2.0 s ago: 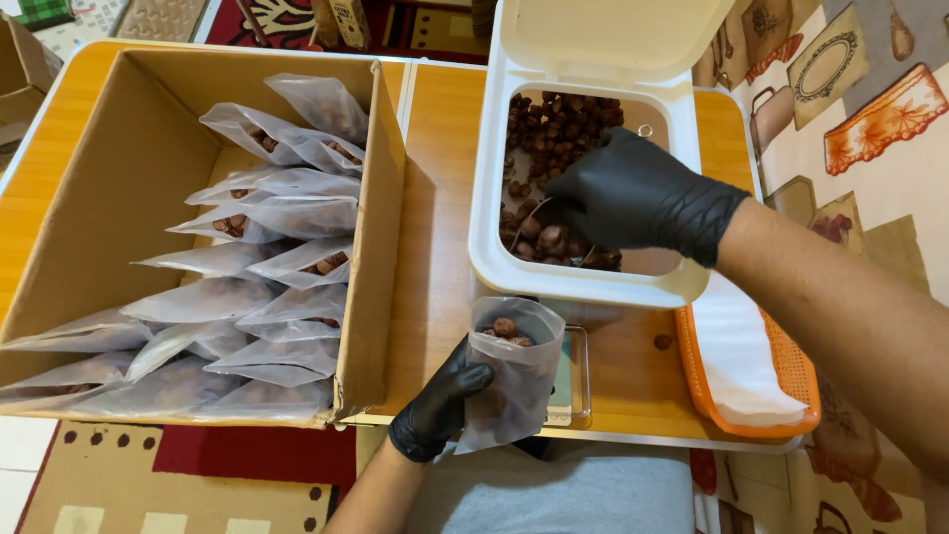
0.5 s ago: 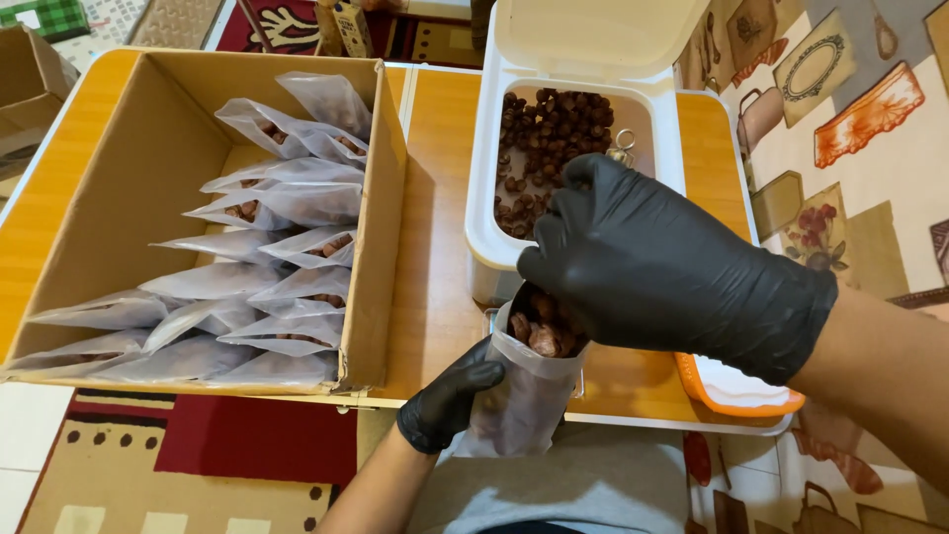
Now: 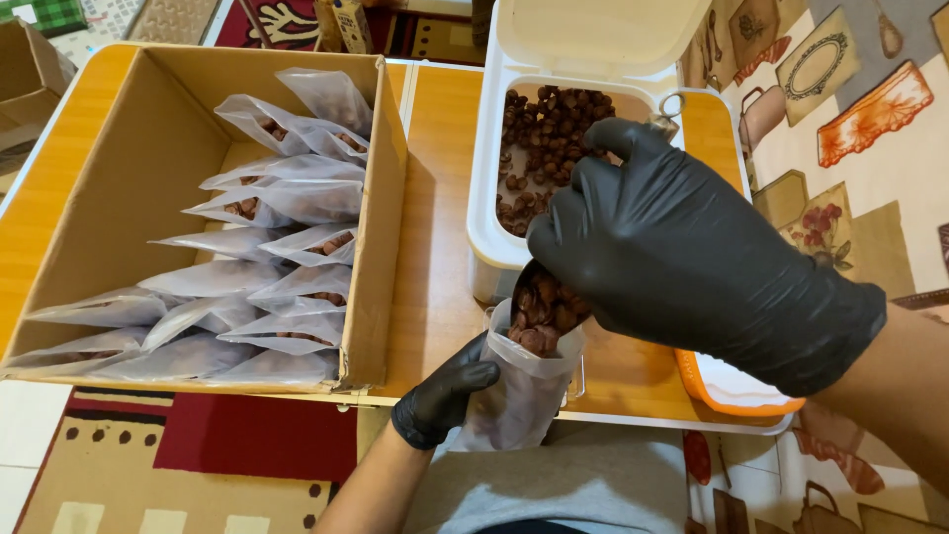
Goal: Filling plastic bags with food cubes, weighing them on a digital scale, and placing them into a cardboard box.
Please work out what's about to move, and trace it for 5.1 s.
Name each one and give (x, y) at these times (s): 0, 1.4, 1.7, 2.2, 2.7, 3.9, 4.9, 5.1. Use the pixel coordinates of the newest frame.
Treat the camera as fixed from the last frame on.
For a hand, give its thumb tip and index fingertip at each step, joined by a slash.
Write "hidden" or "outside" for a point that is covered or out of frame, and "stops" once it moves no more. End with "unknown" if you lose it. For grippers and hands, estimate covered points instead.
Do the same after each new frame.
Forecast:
translucent plastic bag of brown food cubes: (517, 383) (513, 362) (517, 346) (572, 378) (575, 390) (545, 358) (600, 367) (595, 370)
left hand: (493, 367)/(532, 312) (535, 391)/(496, 313) (535, 377)/(485, 293) (539, 426)/(487, 318) (515, 370)/(535, 325) (483, 365)/(532, 349) (489, 420)/(496, 397) (495, 419)/(498, 397)
right hand: (609, 197)/(602, 235) (573, 213)/(591, 231) (577, 221)/(592, 224) (605, 333)/(607, 329) (631, 324)/(631, 334) (596, 372)/(603, 374) (668, 372)/(671, 379) (660, 380)/(662, 381)

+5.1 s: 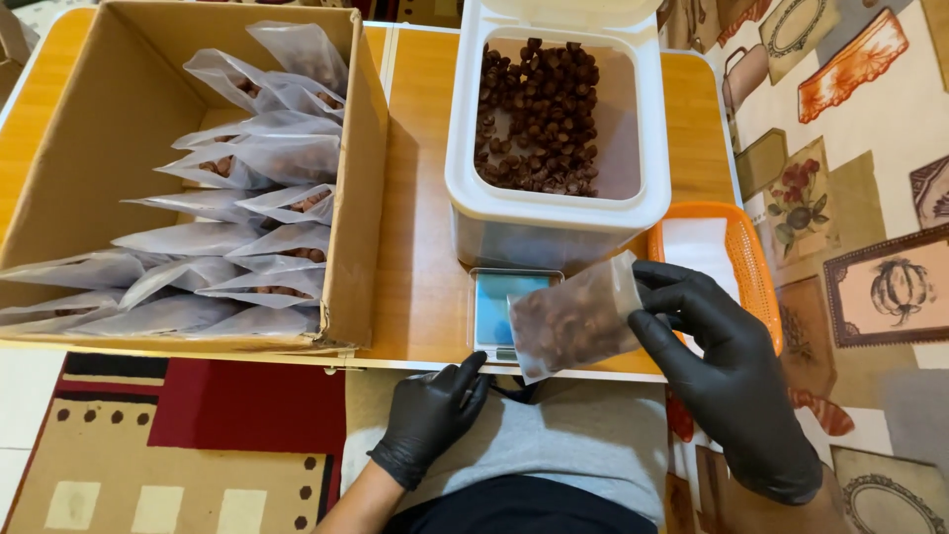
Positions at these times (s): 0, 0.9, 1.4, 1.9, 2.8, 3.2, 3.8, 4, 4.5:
translucent plastic bag of brown food cubes: (575, 317) (563, 326) (572, 331) (544, 328) (504, 280) (510, 294) (516, 298) (517, 303) (522, 306)
left hand: (481, 377)/(484, 356) (571, 376)/(552, 286) (583, 388)/(568, 303) (547, 370)/(539, 301) (528, 328)/(503, 265) (536, 346)/(512, 285) (532, 343)/(514, 281) (532, 347)/(514, 281) (536, 354)/(517, 294)
right hand: (638, 324)/(640, 324) (569, 338)/(577, 281) (579, 321)/(582, 297) (608, 346)/(611, 271) (555, 333)/(555, 316) (557, 336)/(565, 332) (552, 334)/(554, 330) (549, 335)/(548, 314) (556, 327)/(557, 306)

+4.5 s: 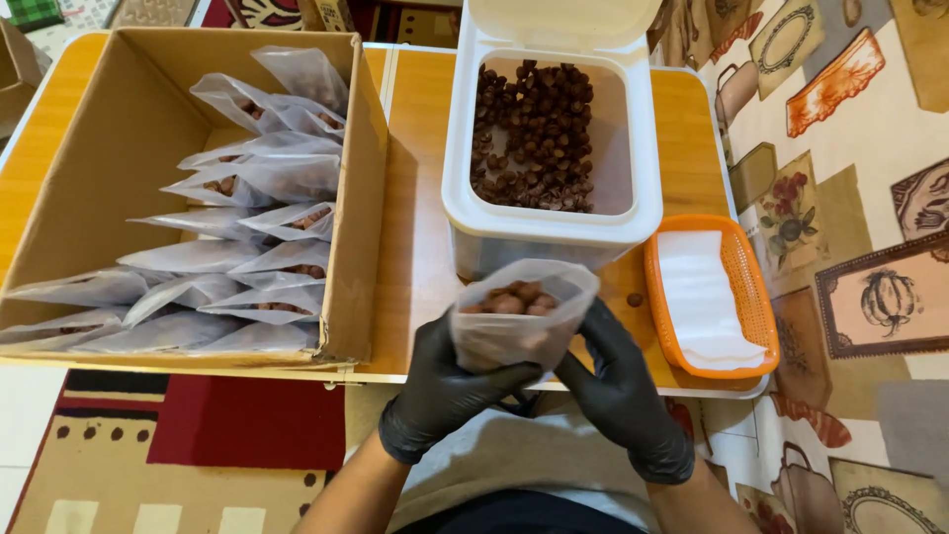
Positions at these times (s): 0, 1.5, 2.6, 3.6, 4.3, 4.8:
translucent plastic bag of brown food cubes: (519, 319) (529, 345) (548, 317) (538, 328) (538, 328) (561, 318)
left hand: (533, 366)/(514, 307) (535, 394)/(531, 315) (464, 338)/(454, 313) (459, 333)/(459, 308) (461, 335)/(462, 310) (474, 337)/(474, 314)
right hand: (553, 338)/(554, 318) (577, 364)/(569, 354) (600, 316)/(601, 315) (623, 330)/(612, 320) (613, 330)/(604, 319) (609, 325)/(607, 326)

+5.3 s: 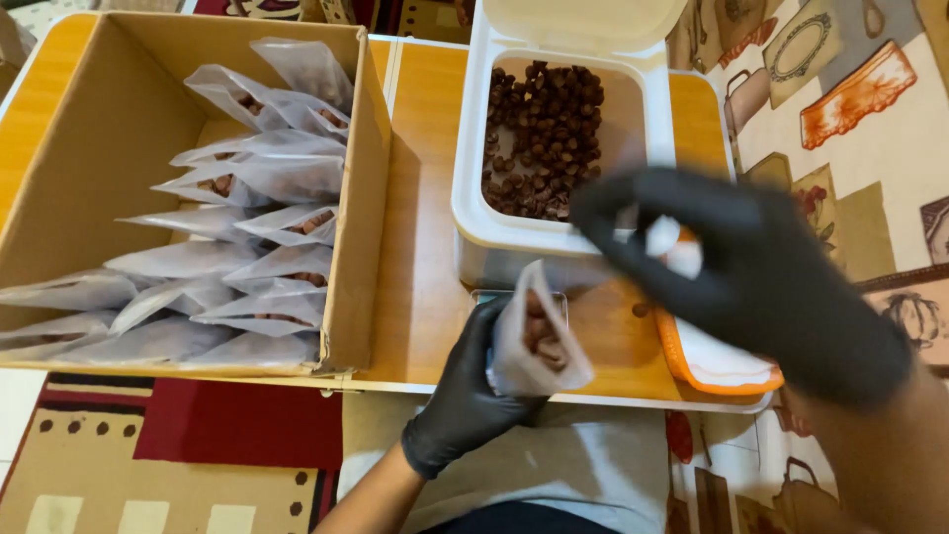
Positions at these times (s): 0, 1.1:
translucent plastic bag of brown food cubes: (535, 338) (499, 346)
left hand: (553, 384)/(521, 296) (507, 400)/(503, 315)
right hand: (585, 239)/(575, 230) (563, 304)/(548, 315)

